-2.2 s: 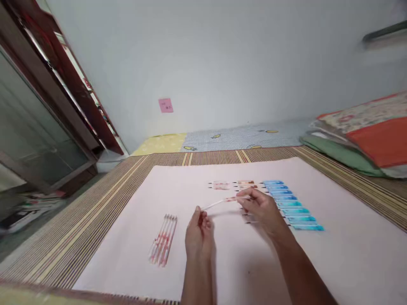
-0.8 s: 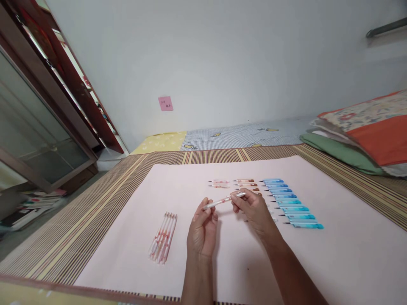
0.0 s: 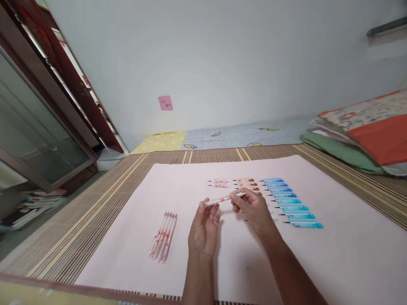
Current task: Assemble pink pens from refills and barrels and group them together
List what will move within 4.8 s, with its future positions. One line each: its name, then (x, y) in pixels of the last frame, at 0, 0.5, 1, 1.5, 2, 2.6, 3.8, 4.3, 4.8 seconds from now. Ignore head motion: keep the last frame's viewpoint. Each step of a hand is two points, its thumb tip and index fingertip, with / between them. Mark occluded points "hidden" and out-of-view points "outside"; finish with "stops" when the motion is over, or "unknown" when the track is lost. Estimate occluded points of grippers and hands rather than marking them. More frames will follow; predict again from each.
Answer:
pink patterned pen: (225, 199) (224, 200) (225, 200) (228, 201) (226, 201) (222, 198) (210, 221) hidden hidden
left hand: (207, 202)/(208, 200) (207, 203)/(207, 199) (209, 204)/(208, 198) (211, 203)/(212, 205) (217, 207)/(214, 202) (208, 203)/(206, 200) (207, 202)/(205, 206) (283, 256)/(274, 241) (282, 252)/(274, 240)
right hand: (230, 194)/(231, 198) (230, 194)/(230, 198) (229, 194)/(233, 202) (222, 202)/(221, 199) (225, 195)/(231, 209) (242, 184)/(227, 189) (204, 222)/(212, 226) unknown

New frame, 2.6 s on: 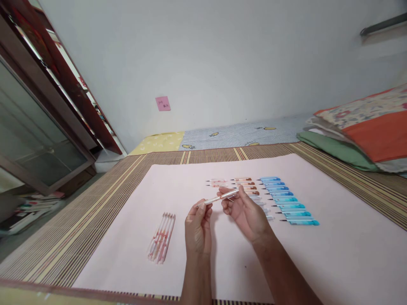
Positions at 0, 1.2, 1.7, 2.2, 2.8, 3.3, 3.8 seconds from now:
pink patterned pen: (219, 197) (208, 221) hidden hidden (173, 242) (172, 240) hidden
left hand: (205, 203)/(203, 200) (204, 202)/(203, 207) (275, 254)/(269, 240) (275, 250)/(269, 238) (269, 243)/(265, 233) (272, 244)/(267, 232) (174, 215)/(177, 210)
right hand: (239, 184)/(224, 189) (202, 222)/(210, 226) unknown

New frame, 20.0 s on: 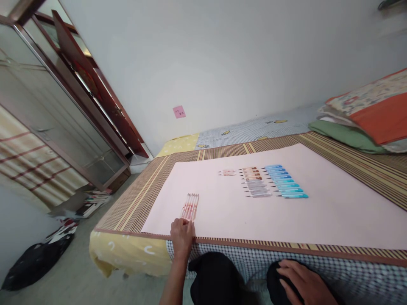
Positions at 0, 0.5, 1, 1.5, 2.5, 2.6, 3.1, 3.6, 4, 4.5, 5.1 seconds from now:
white pen refill: (226, 175) (226, 175) (226, 175) (226, 175) (228, 182) (227, 182) (225, 186) (227, 185) (229, 184) (231, 184) (231, 172)
pink patterned pen barrel: (229, 175) (229, 175) (229, 175) (229, 175) (227, 182) (227, 182) stops
left hand: (191, 221)/(190, 226) (221, 193)/(221, 200) (203, 184)/(205, 188) (201, 182)/(202, 186) (203, 182)/(205, 186) (203, 182)/(205, 186) (206, 181)/(208, 186) (209, 181)/(210, 186) (216, 181)/(215, 185) (211, 181)/(209, 181) (210, 185)/(210, 183)

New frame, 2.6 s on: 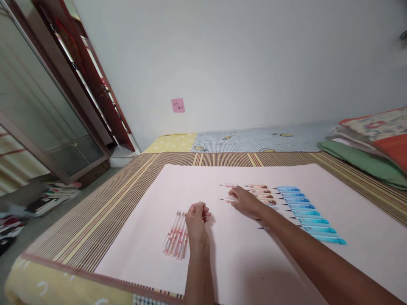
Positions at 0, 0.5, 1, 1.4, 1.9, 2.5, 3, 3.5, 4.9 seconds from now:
white pen refill: (229, 200) (227, 206) (230, 205) (232, 204) (235, 203) (246, 194) (245, 200) (245, 199) (246, 203)
pink patterned pen barrel: (231, 202) (232, 210) (236, 212) stops
left hand: (202, 201)/(203, 205) (207, 201)/(207, 206) (211, 201)/(211, 206) (221, 203)/(218, 207) (214, 201)/(209, 200) (210, 204)/(210, 202) (213, 203)/(213, 203) (219, 203)/(217, 205) (229, 206)/(225, 203)
right hand: (235, 201)/(233, 198) (237, 208)/(231, 209) (237, 207)/(234, 207) (223, 203)/(221, 204) (247, 206)/(244, 208) (259, 192)/(257, 193) (259, 197)/(256, 200) (261, 198)/(258, 200) (262, 197)/(259, 199)

